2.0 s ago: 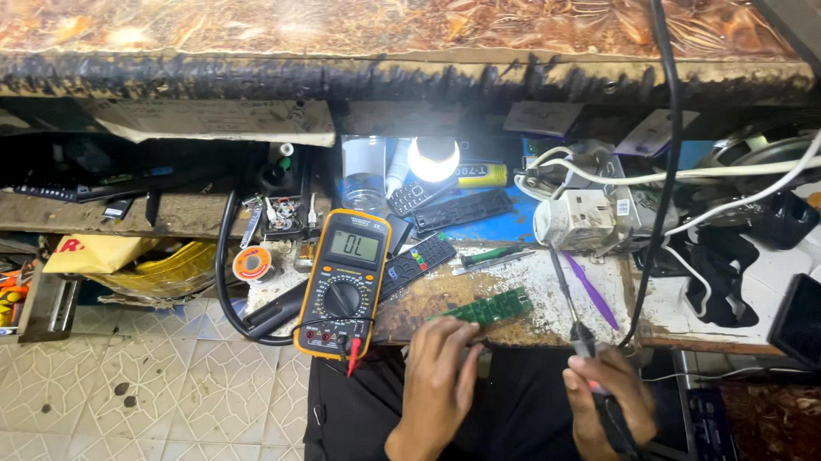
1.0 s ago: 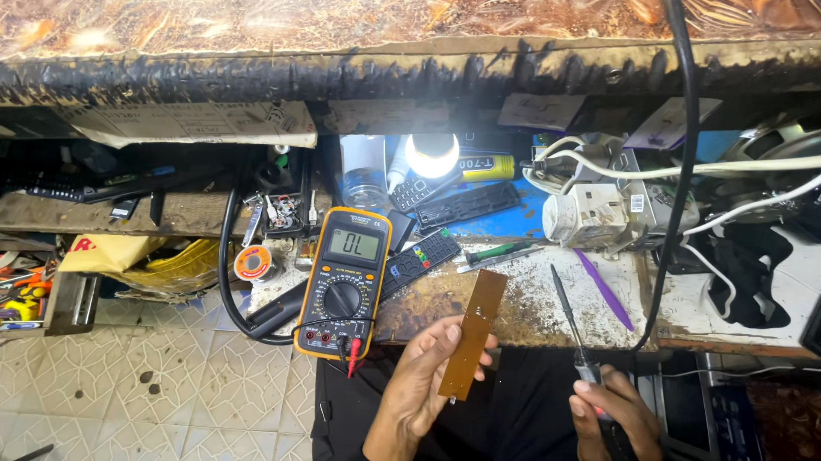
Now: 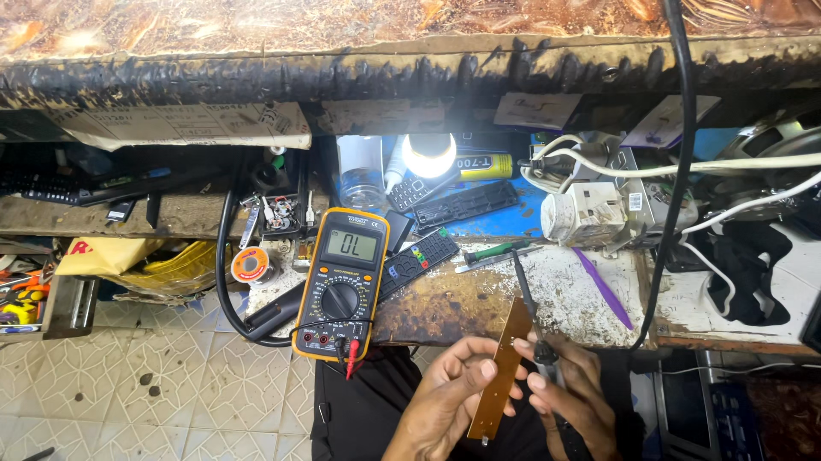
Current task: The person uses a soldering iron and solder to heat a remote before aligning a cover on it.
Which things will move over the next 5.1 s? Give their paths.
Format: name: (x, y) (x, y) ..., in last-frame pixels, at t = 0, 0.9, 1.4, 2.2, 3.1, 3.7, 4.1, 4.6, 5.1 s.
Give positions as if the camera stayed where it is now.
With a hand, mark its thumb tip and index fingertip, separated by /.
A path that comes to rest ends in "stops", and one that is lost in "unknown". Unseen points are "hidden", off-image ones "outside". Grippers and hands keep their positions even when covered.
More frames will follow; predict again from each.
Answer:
soldering iron: (545, 356) (570, 359) (573, 348) (559, 358) (520, 371) (511, 364) (499, 356) (501, 349) (504, 370)
green and brown remote circuit board: (502, 370) (502, 370) (503, 375) (483, 352) (462, 338) (461, 334) (462, 322) (461, 316) (455, 326)
left hand: (495, 366)/(501, 353) (489, 361)/(513, 357) (498, 376)/(506, 374) (490, 398)/(476, 408) (475, 372)/(475, 366) (468, 364)/(468, 355) (469, 356)/(468, 349) (456, 358)/(459, 353) (447, 372)/(448, 368)
right hand: (537, 399)/(531, 379) (558, 390)/(550, 377) (554, 384)/(549, 368) (530, 380)/(539, 383) (490, 390)/(502, 392) (483, 380)/(492, 382) (483, 378)/(481, 373) (476, 370)/(484, 363) (498, 398)/(500, 385)

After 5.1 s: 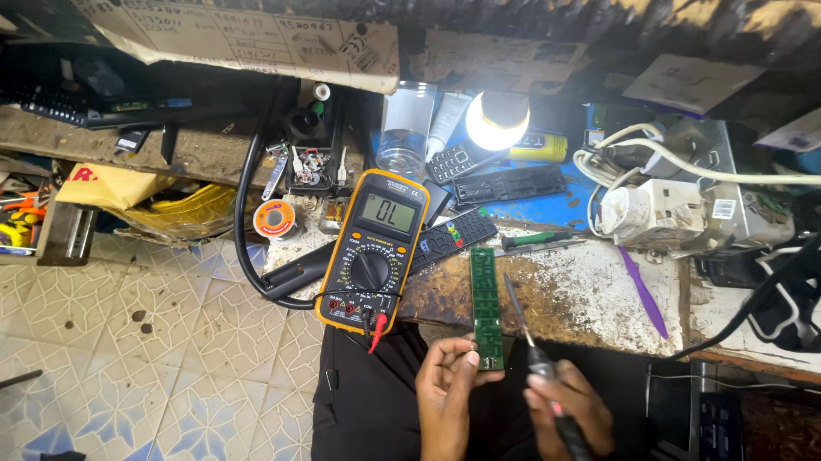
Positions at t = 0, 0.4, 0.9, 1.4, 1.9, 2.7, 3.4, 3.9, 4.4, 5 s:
soldering iron: (540, 364) (544, 386) (541, 383) (538, 383) (538, 386) (537, 388) (538, 385) (536, 387) (539, 389) (531, 344)
right hand: (530, 392)/(535, 379) (554, 409)/(560, 403) (551, 404)/(555, 398) (555, 420)/(542, 413) (550, 416)/(541, 419) (549, 419)/(542, 421) (549, 415)/(540, 416) (546, 416)/(537, 423) (545, 414)/(541, 423) (519, 380)/(510, 364)

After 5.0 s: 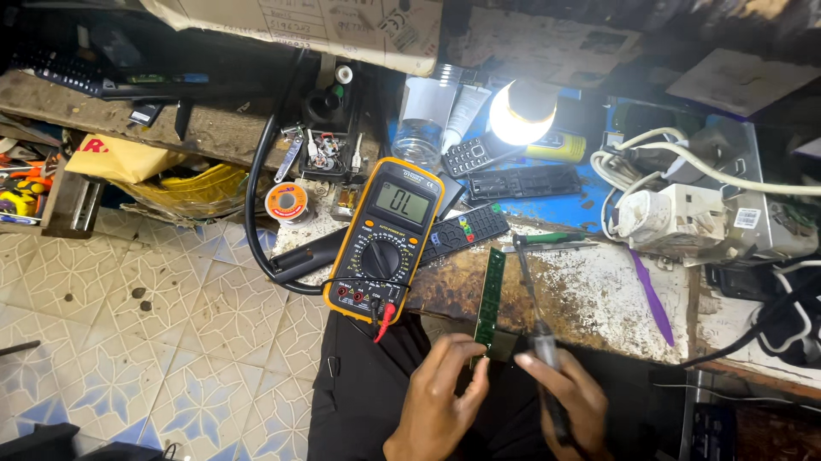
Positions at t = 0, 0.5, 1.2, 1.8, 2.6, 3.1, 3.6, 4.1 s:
soldering iron: (544, 343) (538, 350) (563, 347) (581, 336) (569, 348) (566, 352) stops
green and brown remote circuit board: (490, 305) (500, 312) (510, 302) (510, 306) (511, 307) (516, 307) stops
tiny electronic component: hidden hidden (518, 359) (505, 328) hidden hidden hidden hidden
left hand: (485, 361)/(484, 351) (498, 366)/(501, 356) (517, 367)/(519, 361) (502, 339)/(501, 327) (523, 336)/(515, 338) (517, 340)/(511, 340) stops
right hand: (529, 378)/(521, 361) (496, 378)/(520, 369) (520, 370)/(547, 362) (540, 357)/(564, 347) (532, 363)/(553, 361) (533, 367)/(551, 365) stops

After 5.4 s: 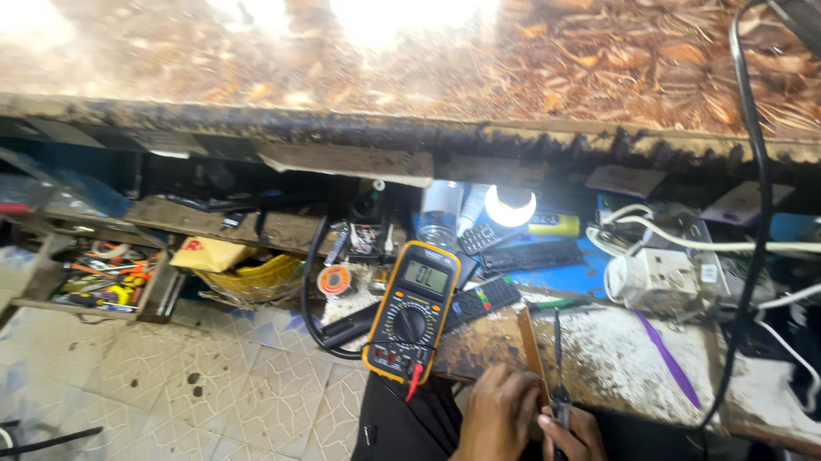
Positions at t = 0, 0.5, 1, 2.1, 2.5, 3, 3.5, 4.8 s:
soldering iron: (561, 403) (552, 399) (546, 396) (553, 405) (537, 418) (530, 415) (534, 399) (557, 390)
green and brown remote circuit board: (534, 359) (533, 355) (532, 352) (529, 361) (518, 365) (512, 366) (509, 366) (521, 366)
left hand: (537, 389)/(539, 387) (541, 380)/(542, 373) (524, 388)/(529, 383) (535, 398)/(533, 389) (522, 403)/(519, 397) (516, 401)/(511, 396) (509, 399)/(504, 396) (520, 399)/(518, 378)

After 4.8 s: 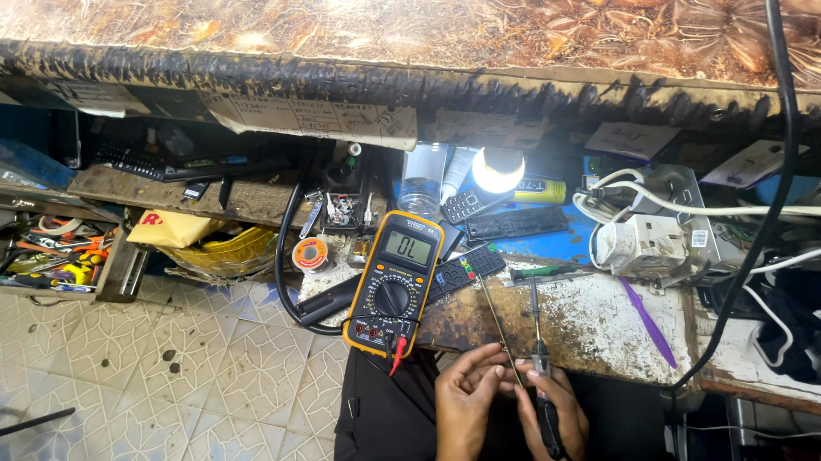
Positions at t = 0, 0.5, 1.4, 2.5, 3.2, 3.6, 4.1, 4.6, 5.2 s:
soldering iron: (540, 359) (547, 355) (547, 357) (548, 358) (556, 355) (555, 358) (545, 362) (535, 368) (522, 375)
left hand: (503, 368)/(501, 347) (511, 355)/(509, 347) (499, 352)/(505, 343) (500, 354)/(504, 343) (503, 357)/(506, 344) (504, 357)/(506, 344) (504, 357)/(506, 346) (501, 358)/(505, 347) (501, 365)/(497, 359)
right hand: (515, 386)/(532, 376) (521, 386)/(542, 372) (523, 384)/(542, 371) (525, 385)/(541, 371) (531, 385)/(544, 364) (530, 385)/(548, 371) (524, 387)/(535, 378) (517, 389)/(523, 382) (507, 399)/(510, 390)

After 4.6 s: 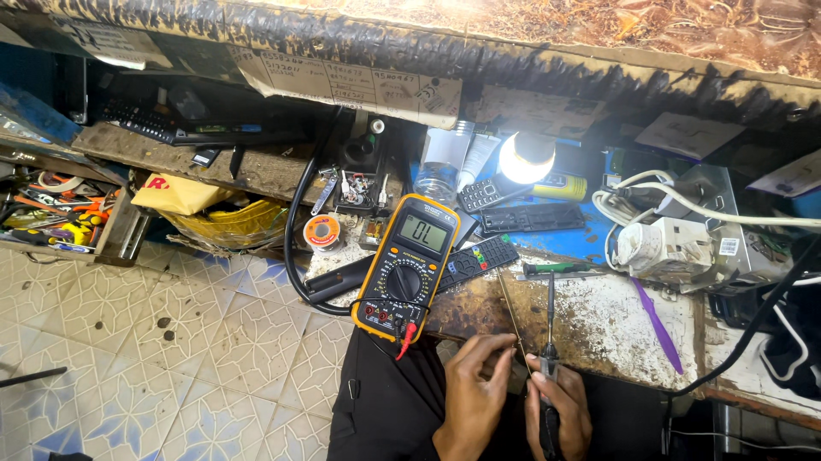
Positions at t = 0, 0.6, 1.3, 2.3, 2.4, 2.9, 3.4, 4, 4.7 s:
soldering iron: (549, 362) (536, 368) (531, 370) (498, 330) (437, 293) (287, 216) (266, 234) (518, 283) (539, 278)
green and brown remote circuit board: (514, 324) (502, 322) (497, 328) (490, 321) (490, 326) (493, 354) (496, 360) (488, 340) (488, 339)
orange solder spool: (322, 232) (322, 232) (322, 232) (322, 232) (322, 232) hidden hidden (508, 323) (516, 297)
left hand: (514, 350)/(518, 340) (511, 357)/(507, 351) (506, 360)/(500, 353) (498, 362)/(494, 357) (492, 365)/(486, 364) (495, 364)/(487, 361) (494, 368)/(488, 364) (488, 366)/(483, 364) (485, 366)/(482, 361)
right hand: (528, 382)/(537, 376) (519, 392)/(523, 383) (516, 394)/(516, 386) (501, 384)/(502, 344) (446, 341)/(434, 309) (315, 246)/(285, 239) (280, 269)/(265, 261) (504, 346)/(492, 311) (518, 333)/(520, 293)

